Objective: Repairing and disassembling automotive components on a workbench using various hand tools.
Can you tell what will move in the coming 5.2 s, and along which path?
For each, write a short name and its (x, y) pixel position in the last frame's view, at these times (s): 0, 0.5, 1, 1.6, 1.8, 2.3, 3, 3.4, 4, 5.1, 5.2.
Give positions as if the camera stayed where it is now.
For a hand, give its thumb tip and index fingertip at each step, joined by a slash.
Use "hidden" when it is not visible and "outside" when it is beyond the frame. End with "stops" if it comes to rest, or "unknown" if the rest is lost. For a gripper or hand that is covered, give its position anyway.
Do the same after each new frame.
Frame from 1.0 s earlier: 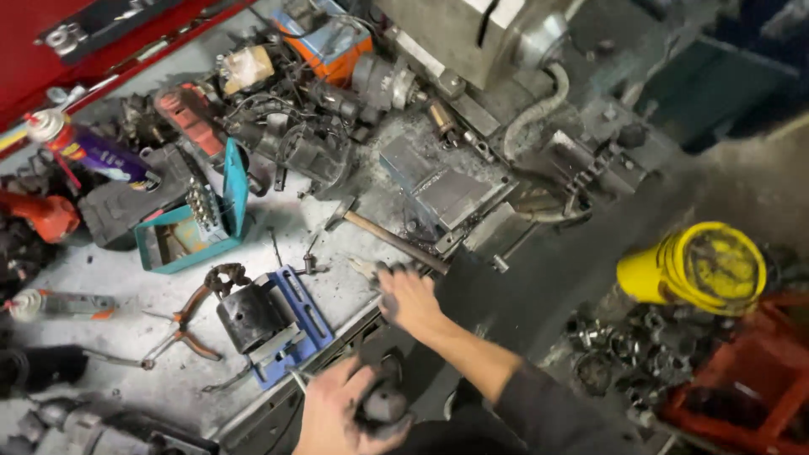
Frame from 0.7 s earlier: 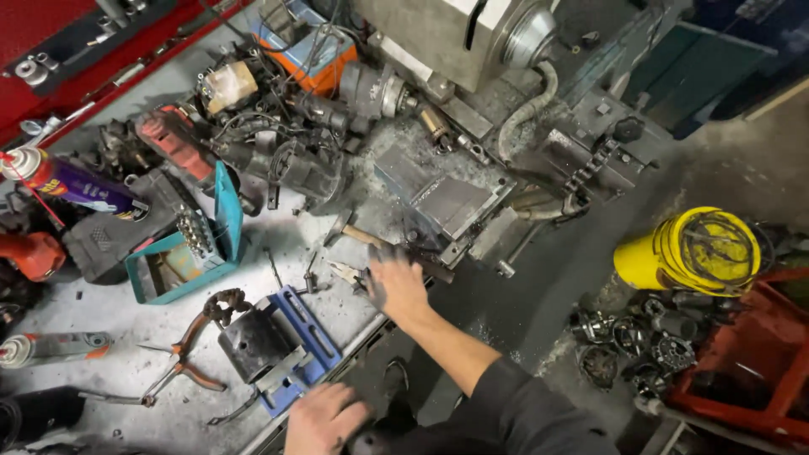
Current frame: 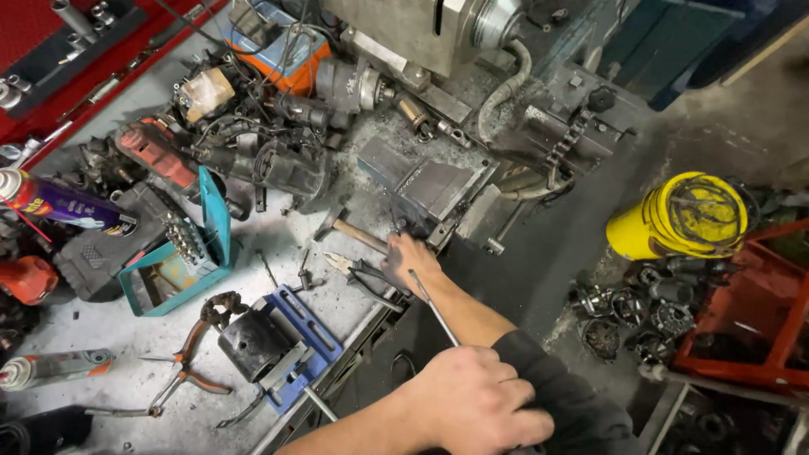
wooden-handled hammer: (363, 236) (483, 298) (538, 272) (571, 363) (560, 367) (579, 364) (615, 359) (561, 425) (552, 409) outside (539, 398)
long black-handled screwdriver: (463, 354) (483, 331) (449, 358) (506, 308) (504, 302) (507, 314) (508, 313) (508, 302) (506, 296) (509, 296) (505, 290)
left hand: (524, 433)/(517, 424) (518, 425)/(525, 398) (481, 434)/(494, 408) (550, 387)/(549, 354) (543, 379)/(545, 346) (549, 380)/(547, 350) (539, 379)/(550, 354) (534, 370)/(548, 346) (529, 362)/(544, 338) (531, 353)/(546, 339) (525, 349)/(540, 335)
right hand: (389, 260)/(390, 250) (511, 387)/(505, 361) (539, 299)/(545, 308) (570, 396)/(575, 408) (566, 425)/(571, 438) unknown

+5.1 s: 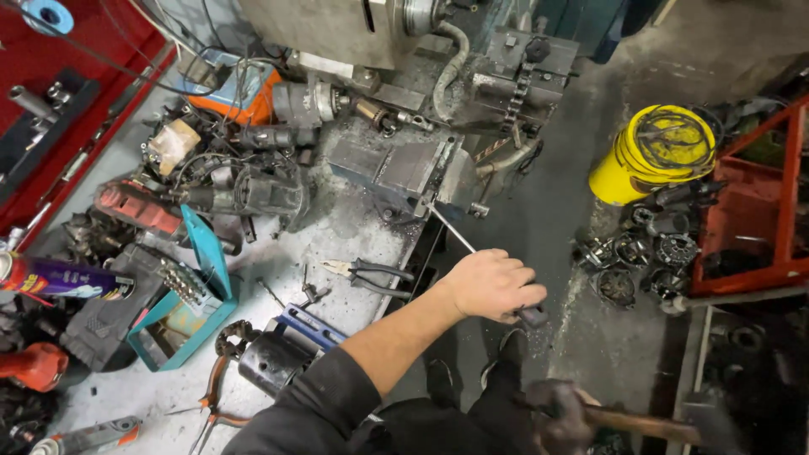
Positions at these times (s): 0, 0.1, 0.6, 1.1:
wooden-handled hammer: (645, 426) (544, 357) (597, 377) (566, 319)
long black-handled screwdriver: (485, 264) (480, 259) (472, 304) (355, 288)
left hand: (518, 314)/(528, 296) (512, 311)/(522, 294) (500, 369)/(510, 347) (387, 329)/(388, 304)
right hand: (553, 389)/(545, 405) (523, 378)/(519, 387) (535, 375)/(538, 389) (527, 352)/(532, 354)

